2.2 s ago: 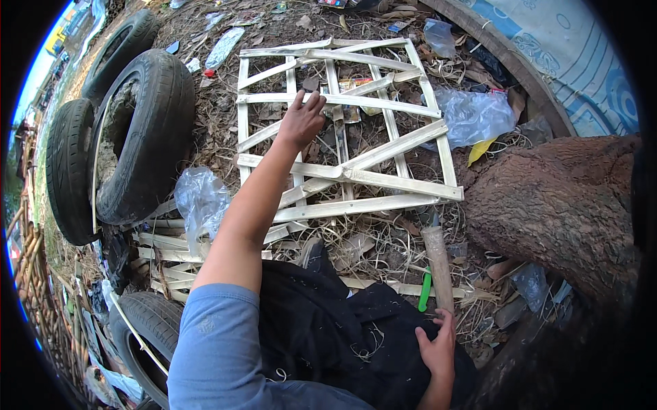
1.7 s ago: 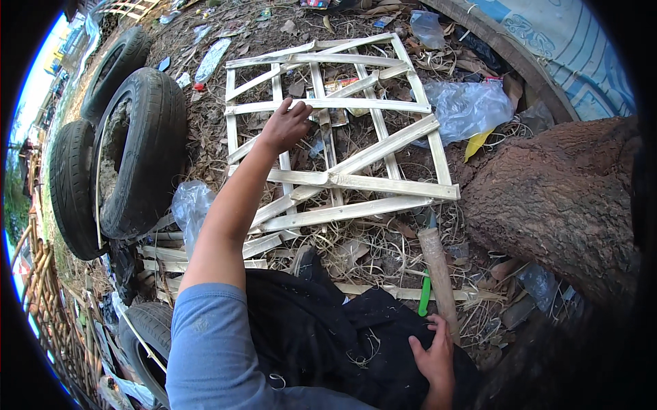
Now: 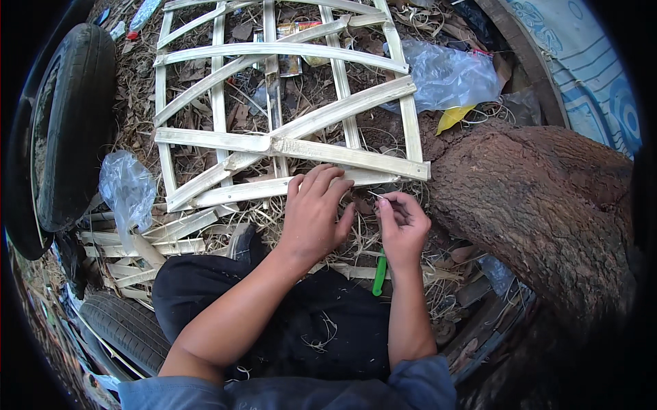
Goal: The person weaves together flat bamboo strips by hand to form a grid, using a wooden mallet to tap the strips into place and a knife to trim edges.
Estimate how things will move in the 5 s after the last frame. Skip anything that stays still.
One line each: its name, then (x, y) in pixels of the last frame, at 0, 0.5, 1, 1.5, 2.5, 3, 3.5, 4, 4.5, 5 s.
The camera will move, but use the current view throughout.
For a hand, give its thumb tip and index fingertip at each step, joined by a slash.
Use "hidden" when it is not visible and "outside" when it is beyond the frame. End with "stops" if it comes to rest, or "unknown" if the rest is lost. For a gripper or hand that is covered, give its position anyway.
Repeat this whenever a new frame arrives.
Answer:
small metal nail: (377, 196) (366, 184) (364, 181) (365, 180) (371, 180) (372, 181) (368, 179) (366, 180) (364, 178) (354, 171)
left hand: (351, 206)/(349, 187) (348, 196)/(349, 179) (358, 190)/(357, 175) (362, 185)/(361, 178) (366, 186)/(365, 176) (365, 189)/(361, 181) (363, 183)/(362, 171) (361, 186)/(361, 179) (362, 184)/(359, 180) (356, 175)/(349, 173)
right hand: (384, 200)/(385, 195) (372, 188)/(377, 183) (371, 184)/(376, 178) (369, 184)/(371, 177) (374, 183)/(374, 178) (378, 185)/(378, 180) (374, 181)/(373, 178) (370, 182)/(370, 180) (391, 209)/(399, 196) (399, 296)/(416, 281)

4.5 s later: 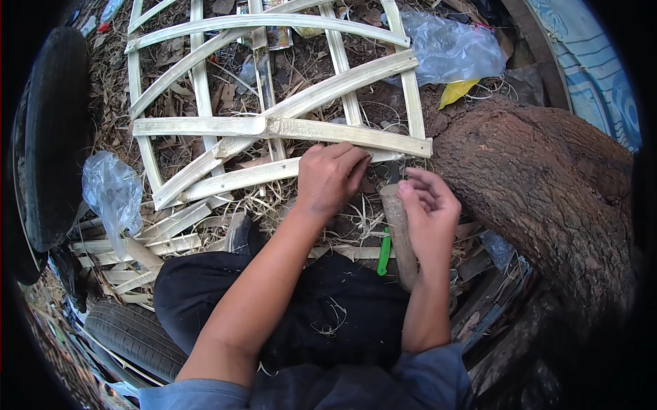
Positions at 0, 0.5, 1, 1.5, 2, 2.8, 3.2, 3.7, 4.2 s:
wooden stick mallet: (400, 236) (396, 233) (410, 225) (437, 209) (431, 212) (433, 174) (415, 129) (412, 133) (427, 144)
small metal nail: (369, 156) (357, 148) (365, 153) (367, 154) (371, 153) (370, 153) (370, 154) (368, 155) (373, 153)
left hand: (366, 162)/(363, 159) (359, 153)/(351, 150) (362, 156)/(355, 155) (363, 159)/(358, 158) (364, 160)/(360, 156) (368, 161)/(363, 157) stops
right hand: (400, 189)/(407, 174) (405, 274)/(421, 257) (410, 277)/(425, 262) (431, 277)/(453, 250) (430, 281)/(451, 250) (397, 244)/(419, 221) (375, 154)/(392, 149) (374, 153)/(394, 143) (393, 187)/(414, 171)

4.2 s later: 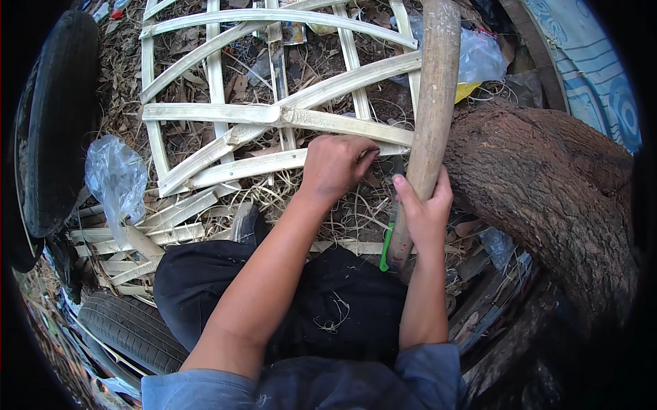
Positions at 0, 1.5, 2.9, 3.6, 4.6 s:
wooden stick mallet: (430, 138) (434, 210) (415, 217) (430, 217) (434, 214)
right hand: (397, 181)/(416, 166) (428, 286)/(457, 250) (426, 291)/(457, 256) stops

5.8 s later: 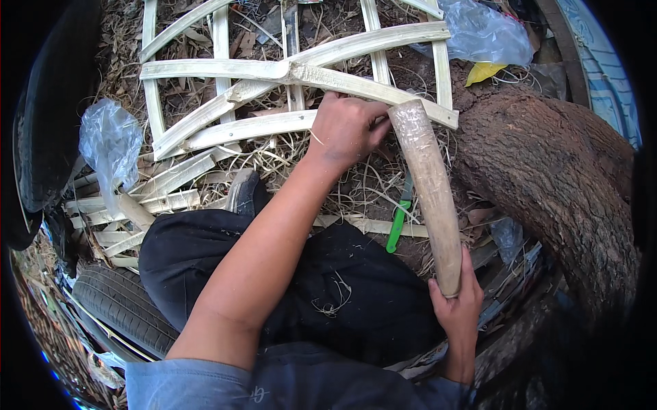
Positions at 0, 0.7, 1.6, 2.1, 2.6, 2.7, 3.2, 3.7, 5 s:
wooden stick mallet: (434, 198) (431, 198) (444, 197) (439, 191) (439, 190) (469, 184) (447, 180) (443, 176) (468, 181)
right hand: (434, 283)/(467, 246) (427, 281)/(457, 243) (431, 283)/(469, 250) (434, 276)/(479, 241) (436, 272)/(475, 233) (439, 271)/(481, 234) (435, 260)/(471, 225) (438, 258)/(477, 224) (444, 267)/(480, 230)

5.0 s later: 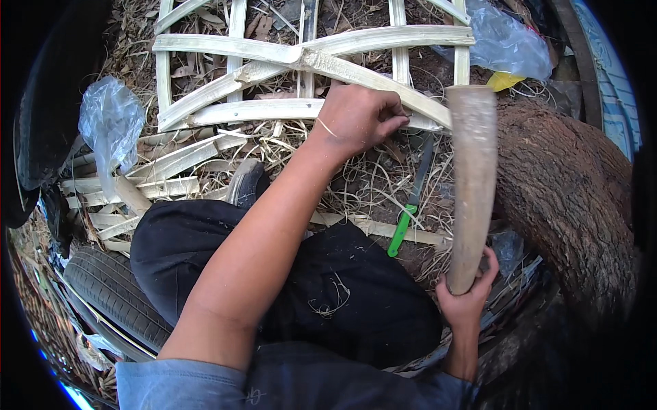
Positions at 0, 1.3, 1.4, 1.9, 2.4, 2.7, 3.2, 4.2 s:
wooden stick mallet: (475, 190) (499, 196) (440, 195) (436, 196) (440, 193) (451, 186) (439, 191) (486, 191)
woven bamboo strip grid: (309, 20) (311, 14) (300, 14) (300, 13) (300, 12) (301, 15) (308, 14) outside
left hand: (400, 119)/(393, 112) (378, 128)/(382, 116) (376, 125)/(376, 114) (372, 123)/(373, 111) (373, 123)/(374, 112) (375, 125)/(378, 114) (376, 124)/(374, 115) (396, 140)/(373, 97)
right hand: (443, 275)/(483, 241) (441, 287)/(478, 251) (440, 285)/(473, 245) (439, 280)/(475, 245) (439, 277)/(470, 243) (442, 272)/(480, 245) (434, 271)/(466, 238) (447, 266)/(496, 241)

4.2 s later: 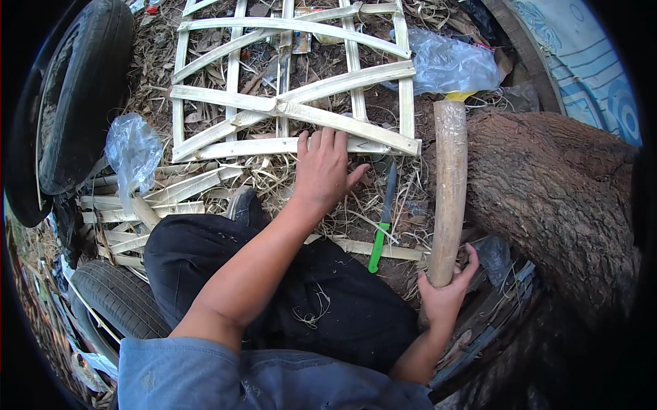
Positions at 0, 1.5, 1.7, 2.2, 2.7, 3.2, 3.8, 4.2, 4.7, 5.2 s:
wooden stick mallet: (451, 200) (429, 198) (420, 198) (413, 203) (427, 206) (428, 206) (425, 207) (424, 208) (447, 201) (450, 205)
left hand: (363, 167)/(340, 133) (351, 157)/(343, 136) (351, 159)/(339, 140) (352, 160)/(337, 142) (368, 147)/(356, 147) (361, 148)/(353, 147) (359, 148)/(351, 147) (355, 162)/(340, 138) (350, 160)/(325, 137) (346, 160)/(329, 135)
right hand: (423, 273)/(469, 244) (414, 266)/(442, 243) (411, 267)/(427, 245) (408, 271)/(421, 245) (416, 274)/(432, 248) (415, 273)/(433, 247) unknown

